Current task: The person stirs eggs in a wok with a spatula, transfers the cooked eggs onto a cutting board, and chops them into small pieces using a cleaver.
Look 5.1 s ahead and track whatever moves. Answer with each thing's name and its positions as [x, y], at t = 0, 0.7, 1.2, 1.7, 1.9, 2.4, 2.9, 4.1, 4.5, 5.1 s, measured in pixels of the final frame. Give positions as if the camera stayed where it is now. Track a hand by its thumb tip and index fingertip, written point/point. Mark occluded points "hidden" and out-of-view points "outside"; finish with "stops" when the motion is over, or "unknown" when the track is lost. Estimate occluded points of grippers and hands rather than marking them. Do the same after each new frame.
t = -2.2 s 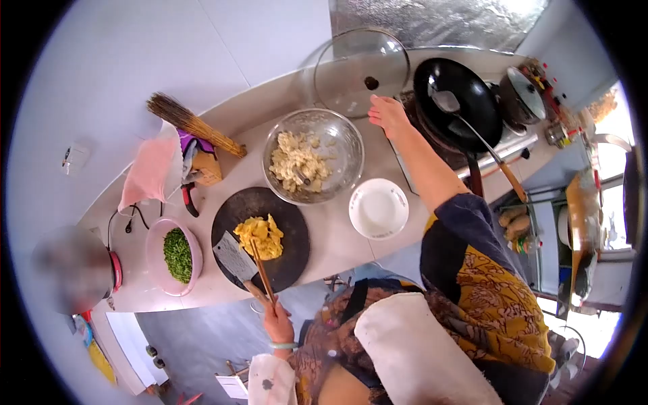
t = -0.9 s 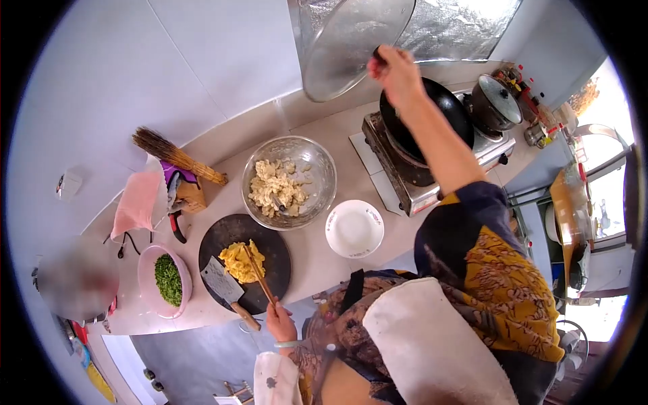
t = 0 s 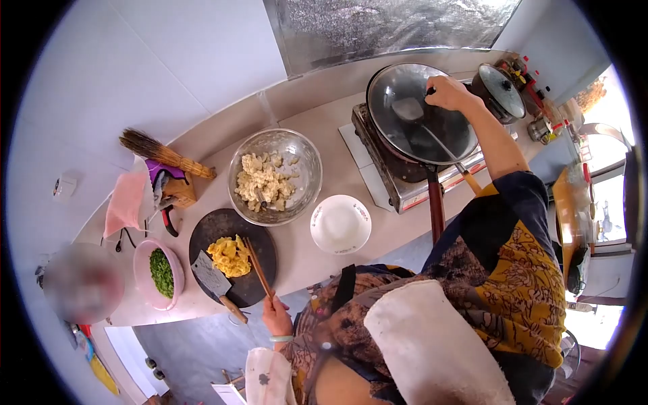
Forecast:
glass wok lid with black knob: [423, 111] [420, 113] [419, 115] [384, 133] [361, 152] stops
pair of wooden chopsticks: [258, 267] [265, 263] [254, 269] [227, 276] [212, 274] [232, 267] [321, 258] [343, 233] stops
cleaver with wooden handle: [214, 278] [214, 278] [214, 278] [214, 278] [214, 278] [214, 278] [214, 278] [217, 281] [204, 278] [224, 255]
left hand: [275, 298]/[276, 291] [279, 292]/[280, 286] [272, 297]/[271, 291] [245, 300]/[248, 295] [224, 300]/[231, 295] [238, 301]/[244, 299] [274, 301]/[279, 290] [236, 313]/[239, 310] [236, 317]/[230, 309] [233, 322]/[230, 310]
right hand: [431, 99]/[432, 89] [426, 99]/[428, 91] [421, 88]/[425, 69] [393, 134]/[394, 113] [300, 256]/[297, 240] [237, 321]/[241, 314] [300, 294]/[301, 295] [329, 282]/[335, 281] [217, 322]/[216, 299] [228, 296]/[227, 279]

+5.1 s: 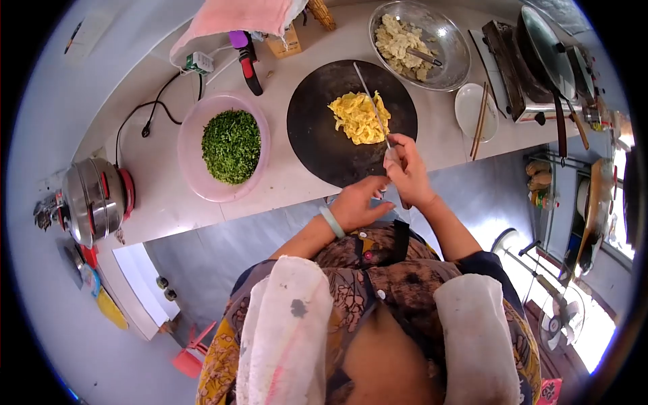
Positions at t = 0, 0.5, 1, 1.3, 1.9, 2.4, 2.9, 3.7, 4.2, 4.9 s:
cleaver with wooden handle: [375, 109] [383, 113] [402, 122] [395, 132] [393, 133] [375, 109] [371, 103] [367, 105] [362, 108] [362, 112]
left hand: [387, 203]/[382, 184] [314, 196]/[313, 187] [360, 148]/[355, 130] [377, 148]/[378, 122] [370, 139]/[370, 108] [366, 123]/[353, 98] [363, 112]/[354, 96] [363, 112]/[356, 100] [363, 113]/[357, 105] [361, 114]/[355, 107]
right hand: [391, 161]/[392, 137] [405, 145]/[408, 134] [419, 154]/[421, 145] [408, 166]/[411, 158] [407, 167]/[410, 158] [403, 134]/[403, 126] [395, 125]/[393, 117] [393, 126]/[391, 117] [389, 129]/[388, 121] [388, 132]/[385, 123]

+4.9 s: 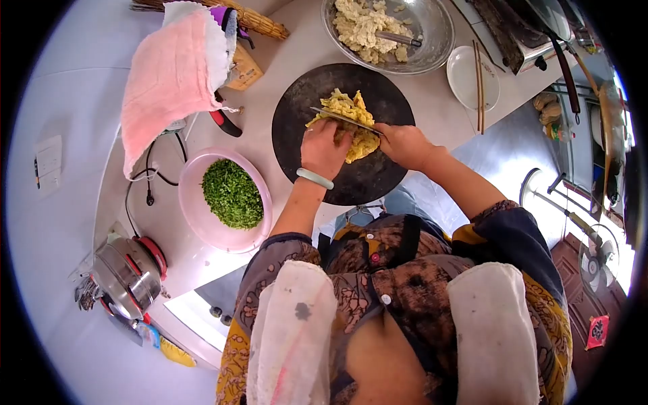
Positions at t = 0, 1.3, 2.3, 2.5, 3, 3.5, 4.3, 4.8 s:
left hand: [347, 132]/[339, 126] [342, 136]/[332, 124] [341, 137]/[329, 127] [341, 138]/[329, 128] [338, 139]/[327, 129] [337, 143]/[327, 134] [340, 145]/[337, 137] [341, 152]/[337, 145]
right hand: [383, 140]/[377, 130] [393, 151]/[393, 144] [387, 150]/[390, 146] [381, 148]/[384, 144] [389, 154]/[389, 148] [380, 149]/[380, 141] [383, 152]/[385, 146] [383, 153]/[380, 142]

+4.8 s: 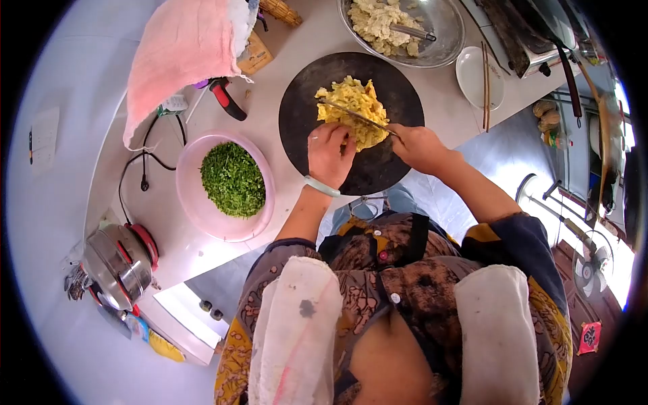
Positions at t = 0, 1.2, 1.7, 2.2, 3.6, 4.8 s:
cleaver with wooden handle: [358, 117] [367, 125] [370, 125] [356, 123] [352, 121] [350, 122]
left hand: [352, 138]/[348, 131] [350, 153]/[348, 144] [338, 175]/[322, 162] [339, 178]/[323, 161] [338, 176]/[320, 154] [337, 176]/[317, 151]
right hand: [395, 141]/[391, 131] [401, 152]/[399, 144] [400, 154]/[395, 141] [387, 153]/[391, 148] [382, 153]/[386, 149] [379, 148]/[385, 145]

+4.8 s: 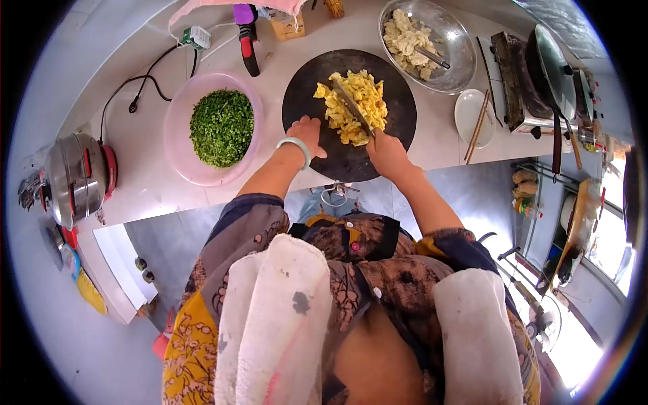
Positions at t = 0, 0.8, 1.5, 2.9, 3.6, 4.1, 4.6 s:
cleaver with wooden handle: [352, 108] [352, 113] [352, 117] [339, 126] [342, 120] [333, 126] [344, 121]
left hand: [322, 154]/[311, 127] [323, 156]/[313, 133] [315, 165]/[303, 143] [315, 164]/[304, 141] [314, 165]/[304, 144] stops
right hand: [370, 138]/[375, 139] [371, 146]/[376, 146] [370, 151]/[375, 150] [359, 153]/[366, 154] [362, 152]/[369, 153] [356, 159]/[361, 158] [365, 153]/[370, 154]

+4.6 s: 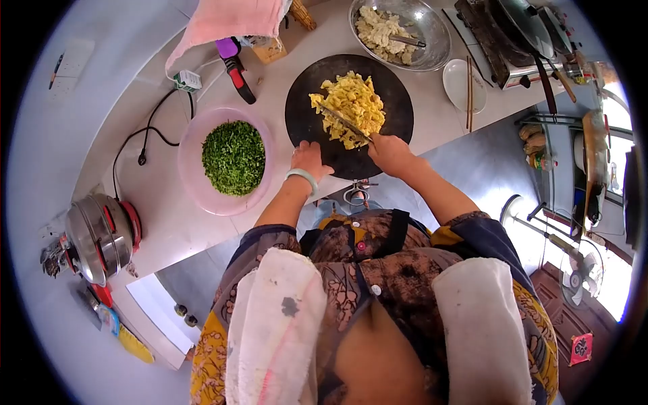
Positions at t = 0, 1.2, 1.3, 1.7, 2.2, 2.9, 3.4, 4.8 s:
cleaver with wooden handle: [345, 123] [356, 96] [356, 95] [356, 95] [331, 107] [356, 102] [360, 102] [377, 102]
right hand: [373, 146]/[378, 146] [376, 123]/[382, 125] [376, 123]/[383, 126] [377, 123]/[383, 125] [353, 131]/[360, 132] [375, 134]/[380, 136] [377, 133]/[382, 134] [381, 136]/[388, 135]

